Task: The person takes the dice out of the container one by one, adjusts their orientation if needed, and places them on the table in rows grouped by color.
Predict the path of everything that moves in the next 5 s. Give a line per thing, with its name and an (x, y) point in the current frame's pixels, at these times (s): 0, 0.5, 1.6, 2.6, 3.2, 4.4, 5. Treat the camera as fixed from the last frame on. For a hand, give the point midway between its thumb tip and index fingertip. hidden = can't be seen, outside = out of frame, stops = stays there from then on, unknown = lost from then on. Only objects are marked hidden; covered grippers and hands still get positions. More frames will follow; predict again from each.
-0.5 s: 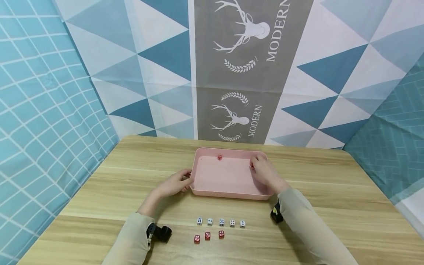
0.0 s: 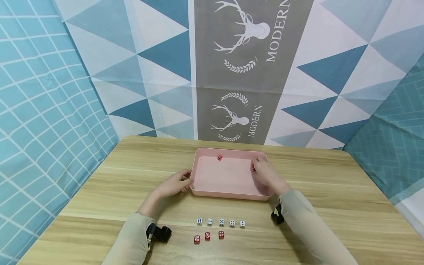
red die: (252, 169) (255, 172) (251, 185) (236, 207) (231, 227) (231, 235) (231, 235)
right hand: (251, 170) (251, 175) (244, 188) (231, 212) (227, 234) (225, 213) (225, 182)

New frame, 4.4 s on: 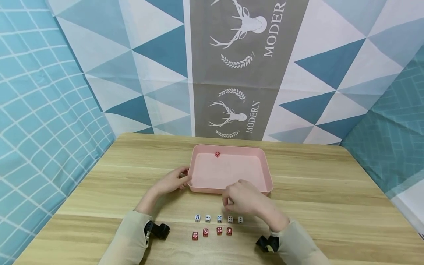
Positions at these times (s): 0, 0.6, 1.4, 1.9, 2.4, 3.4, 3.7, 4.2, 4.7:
red die: (217, 154) (217, 154) (217, 154) (217, 154) (216, 154) (220, 162) (221, 164) (225, 167) (234, 173)
right hand: (223, 210) (222, 179) (224, 160) (218, 154) (214, 157) (222, 162) (219, 165) (222, 170) (229, 174)

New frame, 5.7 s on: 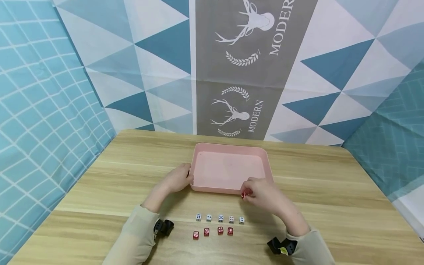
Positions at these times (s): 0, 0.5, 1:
red die: (244, 195) (246, 212) (240, 229)
right hand: (241, 198) (244, 217) (238, 231)

